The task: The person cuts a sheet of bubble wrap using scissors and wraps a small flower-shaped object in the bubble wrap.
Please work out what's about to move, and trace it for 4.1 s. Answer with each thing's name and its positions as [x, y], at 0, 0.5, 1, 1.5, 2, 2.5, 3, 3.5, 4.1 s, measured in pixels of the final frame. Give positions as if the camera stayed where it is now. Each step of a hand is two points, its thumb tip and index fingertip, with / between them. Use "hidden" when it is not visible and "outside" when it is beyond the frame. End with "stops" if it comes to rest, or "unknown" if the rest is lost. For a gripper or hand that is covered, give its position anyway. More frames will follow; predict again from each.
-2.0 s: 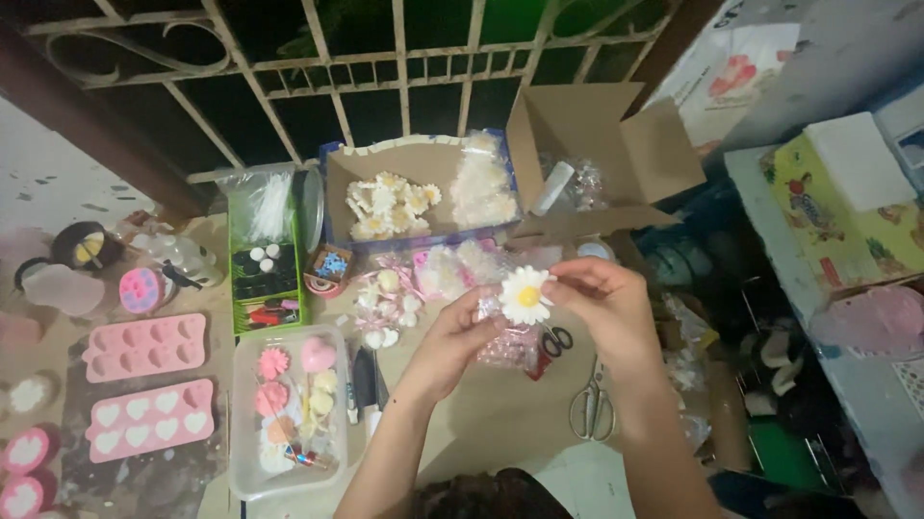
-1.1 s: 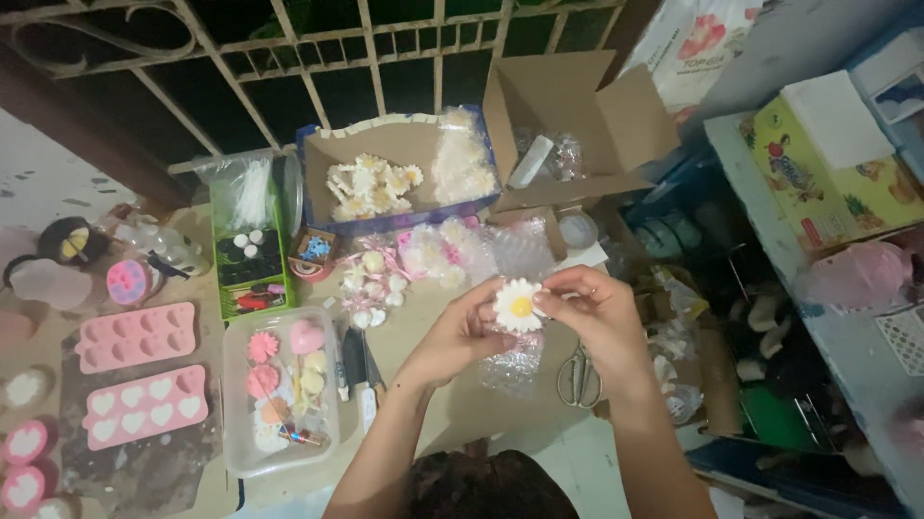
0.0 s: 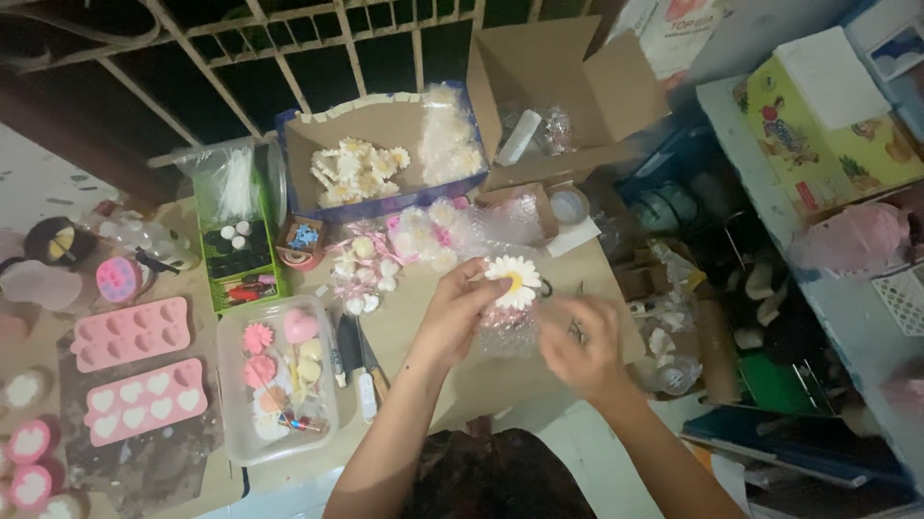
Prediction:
white daisy with yellow center: [513, 281] [541, 302] [545, 322] [542, 327] [535, 335] [531, 325] [488, 274] [481, 280] [480, 280]
small bubble wrap sheet: [508, 323] [536, 314] [552, 307] [547, 313] [535, 319] [531, 322] [488, 274] [481, 280] [480, 280]
left hand: [506, 285]/[509, 270] [535, 313]/[538, 289] [524, 331]/[535, 302] [544, 329]/[540, 313] [532, 324]/[532, 319] [523, 311]/[537, 293] [493, 290]/[482, 255] [477, 284]/[472, 269] [481, 286]/[470, 274]
right hand: [546, 322]/[535, 310] [549, 312]/[556, 301] [549, 317]/[586, 289] [561, 319]/[551, 307] [559, 321]/[559, 311] [551, 345]/[542, 332] [561, 294]/[561, 272] [508, 312]/[514, 317] [528, 334]/[525, 335]

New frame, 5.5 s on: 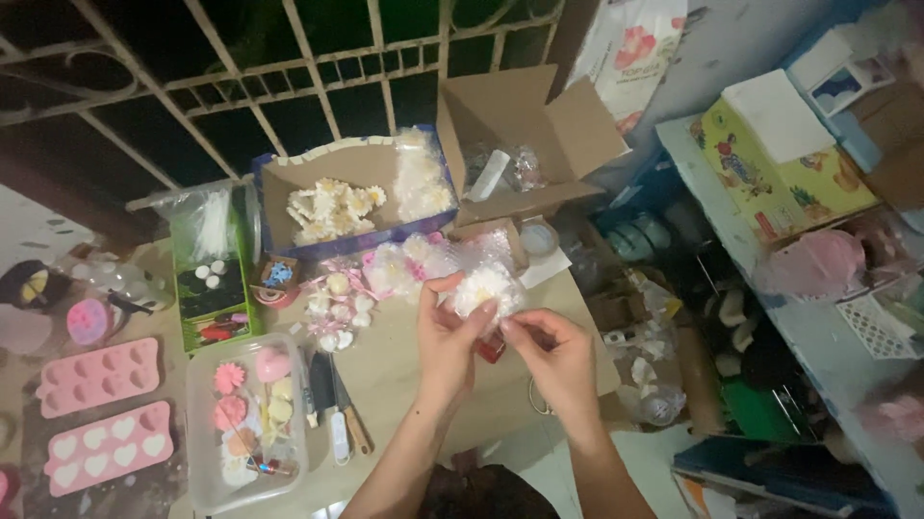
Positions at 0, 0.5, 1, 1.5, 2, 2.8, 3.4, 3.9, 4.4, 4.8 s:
white daisy with yellow center: [487, 294] [518, 353] [402, 284] hidden hidden hidden hidden hidden hidden hidden
white daisy with yellow center: hidden hidden hidden hidden hidden hidden hidden [384, 186] [441, 196] [448, 283]
small bubble wrap sheet: [488, 291] [519, 350] [402, 284] hidden hidden hidden hidden hidden hidden hidden
small bubble wrap sheet: hidden hidden hidden [474, 254] [459, 271] [459, 247] [329, 286] [330, 256] [397, 268] [444, 321]
left hand: [491, 307]/[466, 280] [500, 345]/[510, 332] [420, 290]/[404, 278] [413, 265]/[402, 247] [445, 304]/[445, 295] [467, 264]/[459, 246] [322, 287]/[317, 269] [315, 251]/[325, 237] [375, 273]/[395, 219] [422, 324]/[443, 255]
right hand: [508, 326]/[508, 321] [521, 370]/[538, 365] [530, 391]/[534, 384] [487, 260]/[484, 249] [470, 257]/[471, 247] [477, 252]/[476, 244] [394, 218]/[399, 221] [390, 189]/[398, 186] [453, 210]/[460, 183] [466, 288]/[465, 263]

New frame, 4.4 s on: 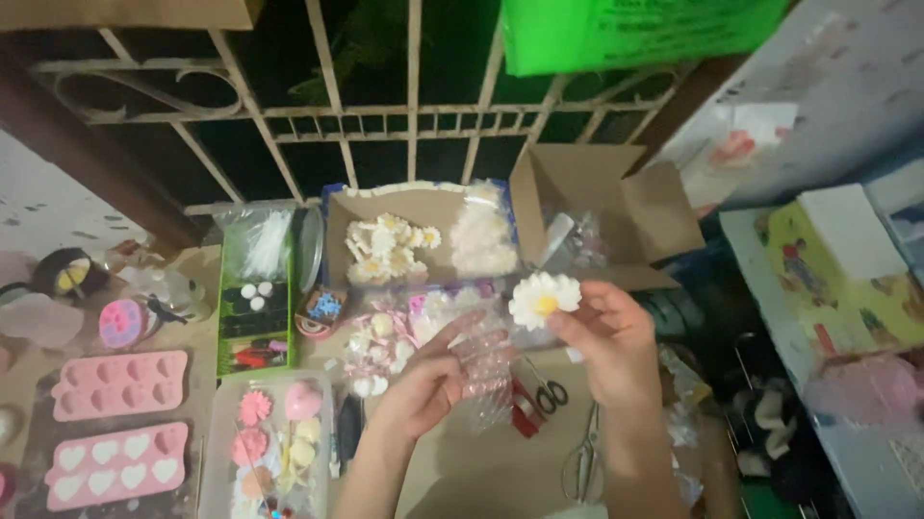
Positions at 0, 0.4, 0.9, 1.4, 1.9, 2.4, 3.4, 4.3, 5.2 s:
white daisy with yellow center: [544, 301] [539, 397] [545, 422] [546, 419] [540, 419] [553, 409] [561, 478] [547, 444] [496, 383]
small bubble wrap sheet: [484, 368] [525, 434] [532, 463] [539, 469] [535, 445] [547, 464] [567, 459] [548, 441] [496, 383]
left hand: [463, 372]/[484, 309] [503, 436]/[530, 358] [512, 462]/[546, 381] [518, 475]/[558, 396] [531, 407]/[545, 394] [546, 403]/[559, 398] [558, 467]/[572, 454] [537, 435]/[550, 405] [496, 383]/[490, 368]
right hand: [556, 319]/[567, 291] [559, 409]/[560, 378] [561, 435]/[564, 403] [561, 430]/[568, 403] [562, 440]/[570, 400] [548, 491]/[552, 492] [575, 450]/[576, 436] [578, 477]/[554, 448] [530, 409]/[526, 410]

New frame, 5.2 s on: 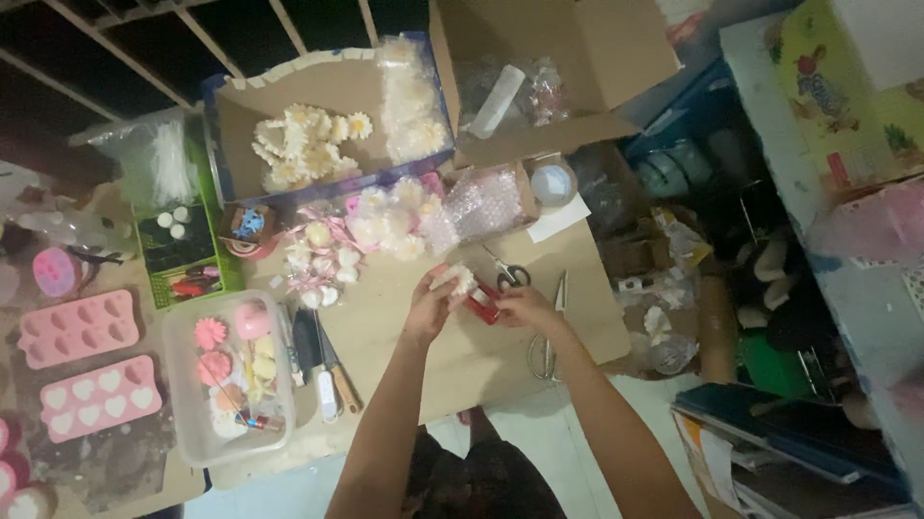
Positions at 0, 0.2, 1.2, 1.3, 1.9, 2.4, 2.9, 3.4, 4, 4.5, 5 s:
white daisy with yellow center: [455, 281] [452, 279] [501, 298] [501, 306] [498, 322] [507, 334] [432, 308] hidden hidden hidden hidden
small bubble wrap sheet: [455, 281] [452, 279] [503, 297] [503, 303] [500, 319] [507, 334] [432, 308] hidden hidden hidden hidden
small bubble wrap sheet: hidden hidden hidden hidden hidden hidden hidden [478, 200] [443, 206] [347, 267] [288, 287]
left hand: [453, 281]/[448, 266] [451, 279]/[445, 264] [498, 322]/[492, 280] [499, 330]/[495, 286] [502, 355]/[491, 306] [496, 329]/[495, 303] [437, 311]/[420, 291] [458, 205]/[446, 172] [407, 199]/[405, 187] [248, 286]/[289, 238] [272, 298]/[270, 246]
right hand: [497, 302]/[495, 303] [514, 334]/[507, 321] [535, 335]/[538, 349] [532, 337]/[535, 349] [527, 351]/[530, 358] [516, 361]/[538, 361] [494, 377]/[501, 360] [511, 371]/[518, 357] [472, 274]/[510, 230] [389, 259]/[376, 250] [399, 163]/[396, 155]

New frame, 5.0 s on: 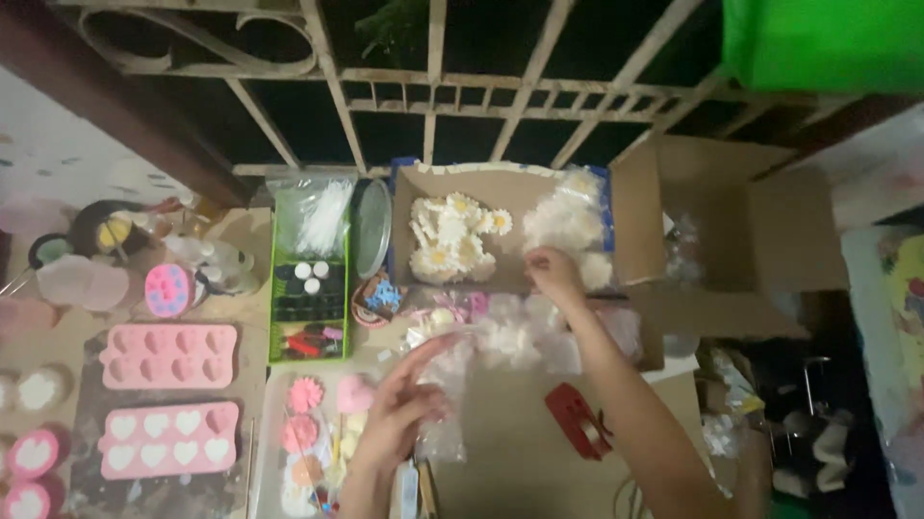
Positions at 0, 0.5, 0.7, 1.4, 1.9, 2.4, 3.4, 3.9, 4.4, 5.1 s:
white daisy with yellow center: [500, 222] [495, 222] [497, 225] [660, 388] outside outside outside outside outside outside
small bubble wrap sheet: [445, 396] [368, 275] [378, 279] [575, 405] [653, 505] outside outside outside outside outside
left hand: [436, 411]/[437, 351] [370, 345]/[376, 310] [386, 342]/[386, 305] [559, 423]/[589, 342] outside/[673, 434] outside/[707, 478] outside/[717, 490] [694, 518]/[721, 489] outside/[718, 484] outside
right hand: [530, 269]/[526, 259] [496, 220]/[505, 220] [494, 228]/[506, 223] [655, 367]/[659, 333] [682, 506]/[684, 478] outside outside outside outside outside

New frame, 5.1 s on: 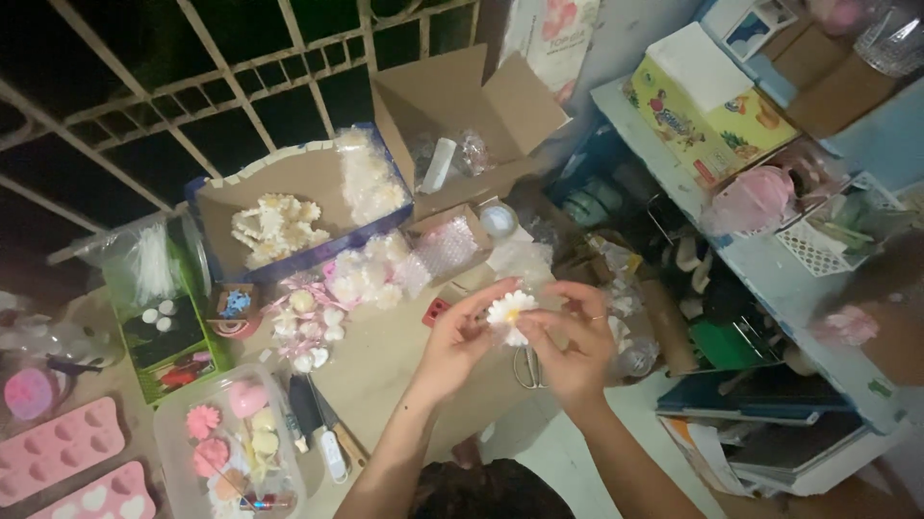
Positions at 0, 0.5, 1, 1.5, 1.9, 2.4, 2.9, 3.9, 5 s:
white daisy with yellow center: [513, 316] [517, 320] [519, 336] [505, 339] [513, 335] [472, 333] [439, 313] [435, 308] [507, 256]
small bubble wrap sheet: [510, 319] [517, 317] [523, 324] [505, 333] [513, 335] [472, 333] [439, 313] [435, 308] [507, 256]
left hand: [499, 336]/[510, 286] [497, 345]/[515, 292] [509, 334]/[478, 275] [494, 333]/[479, 298] [498, 330]/[490, 302] [463, 346]/[466, 321] [432, 320]/[428, 298] [431, 313]/[427, 297] [509, 287]/[484, 237]
right hand: [521, 326]/[526, 316] [526, 318]/[532, 310] [531, 322]/[554, 274] [514, 345]/[515, 338] [513, 366]/[510, 352] [495, 386]/[478, 348] [472, 329]/[474, 315] [491, 349]/[488, 350] [522, 293]/[527, 305]

